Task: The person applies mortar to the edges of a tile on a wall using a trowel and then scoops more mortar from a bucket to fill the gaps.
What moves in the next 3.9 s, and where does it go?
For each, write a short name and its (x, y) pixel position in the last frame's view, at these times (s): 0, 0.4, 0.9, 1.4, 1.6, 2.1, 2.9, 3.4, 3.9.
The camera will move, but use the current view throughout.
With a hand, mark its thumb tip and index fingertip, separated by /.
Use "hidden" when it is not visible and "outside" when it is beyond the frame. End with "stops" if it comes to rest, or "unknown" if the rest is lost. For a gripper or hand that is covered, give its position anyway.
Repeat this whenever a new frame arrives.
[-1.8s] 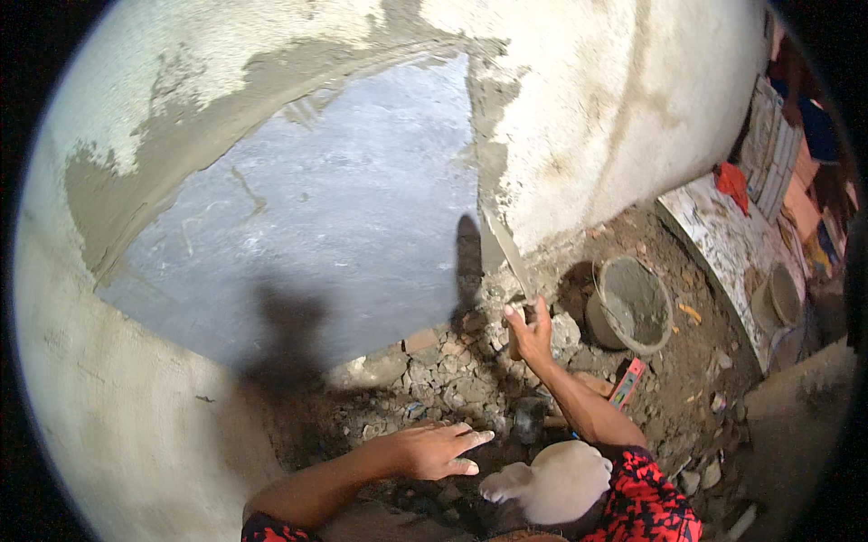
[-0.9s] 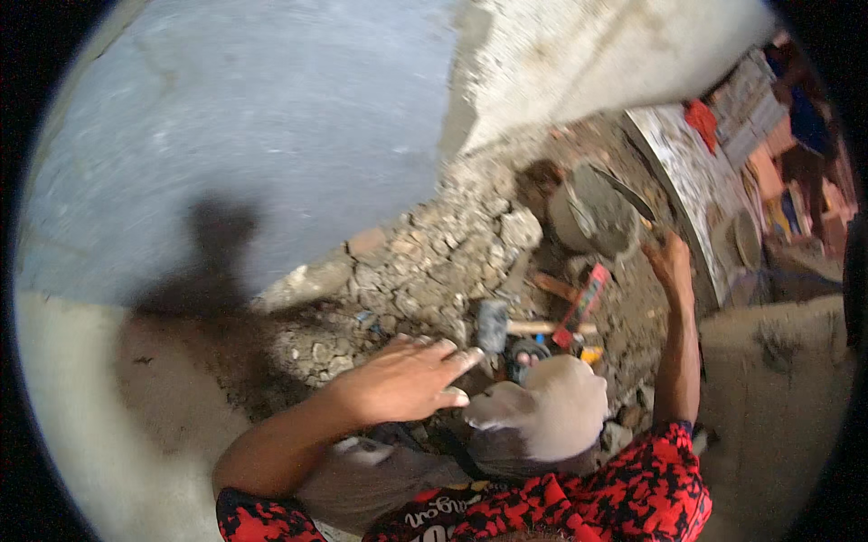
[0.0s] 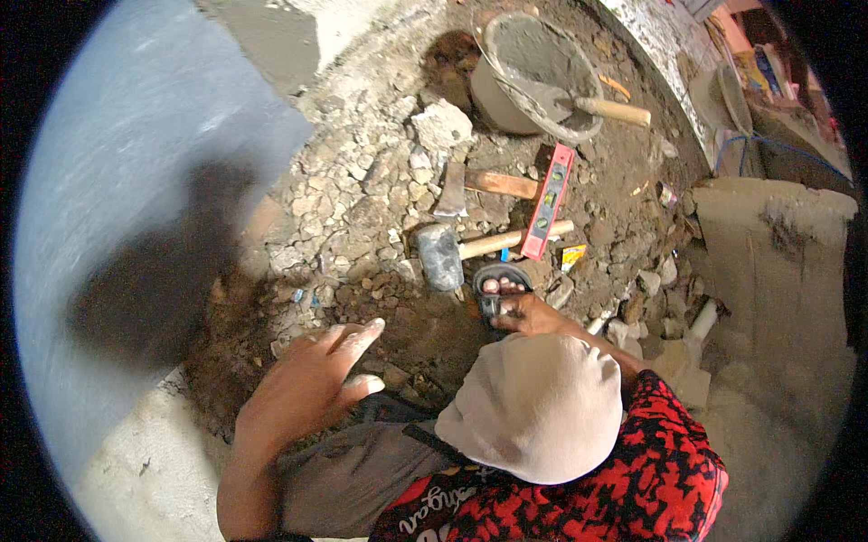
thin red plastic strap: hidden hidden hidden (575, 420) (575, 420) (575, 420) (575, 420) (527, 466) (614, 453)
left hand: (375, 384)/(374, 320) (373, 335)/(365, 302) (409, 442)/(389, 419) outside/(363, 528) outside/(361, 532) outside/(247, 529) outside/(355, 529) outside/(353, 528) (365, 536)/(343, 518)
right hand: (495, 323)/(496, 317) (492, 329)/(508, 330) (535, 374)/(534, 369) (557, 427)/(556, 404) (545, 442)/(547, 419) outside/(530, 538) (539, 431)/(545, 428) (524, 461)/(525, 461) (579, 458)/(574, 455)

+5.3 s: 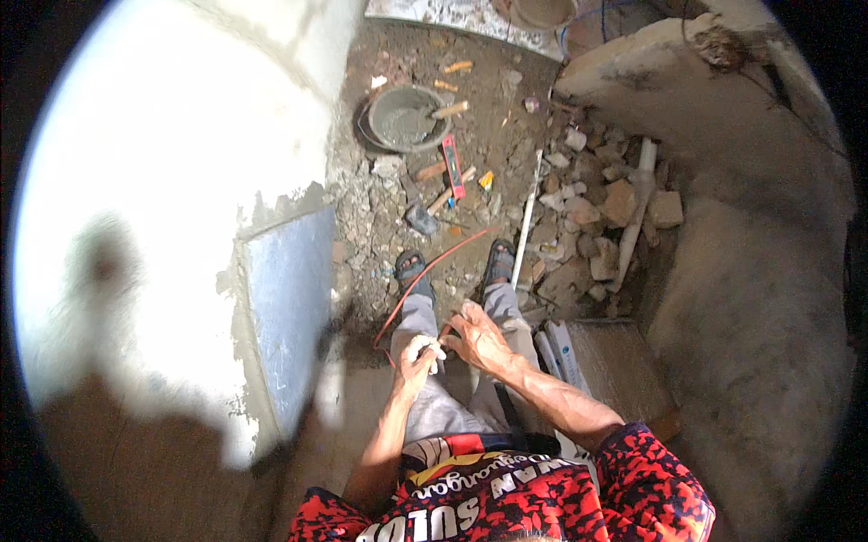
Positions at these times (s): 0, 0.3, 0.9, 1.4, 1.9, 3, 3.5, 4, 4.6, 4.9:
thin red plastic strap: (404, 295) (409, 332) (367, 448) (348, 442) (397, 412) hidden (368, 367) (417, 413) (459, 447) (409, 421)
bucket of watery cement slurry: (540, 11) (540, 11) (540, 11) (540, 11) (540, 11) (540, 11) (540, 11) (540, 11) (545, 25) (428, 188)
left hand: (435, 346)/(441, 344) (435, 357)/(441, 345) (389, 386)/(387, 376) (437, 380)/(434, 373) (517, 366)/(507, 363) (461, 338)/(462, 333) (417, 354)/(420, 352) (449, 442)/(465, 444) (483, 429)/(483, 434) (456, 420)/(468, 420)
right hand: (445, 341)/(450, 330) (447, 357)/(446, 343) (401, 423)/(393, 400) (468, 398)/(460, 381) (540, 366)/(526, 353) (489, 339)/(476, 320) (576, 179)/(568, 171) (601, 0)/outside outside/(602, 3) (486, 144)/(492, 140)

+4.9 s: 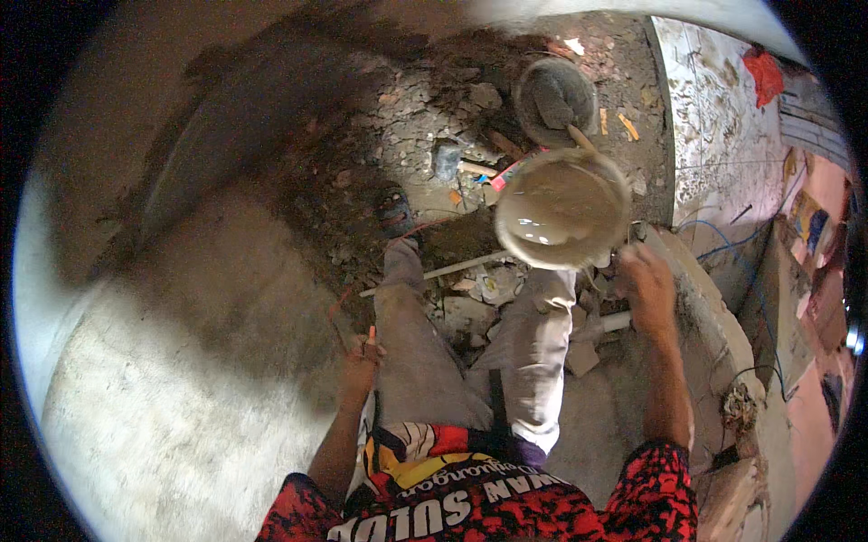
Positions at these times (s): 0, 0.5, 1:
thin red plastic strap: (339, 309) (344, 349) (394, 240)
bucket of watery cement slurry: (563, 209) (384, 146) (388, 155)
left hand: (375, 339)/(376, 342) (373, 343)/(378, 345) (386, 282)/(389, 287)
right hand: (629, 259)/(625, 249) (376, 174)/(386, 170) (489, 141)/(494, 123)

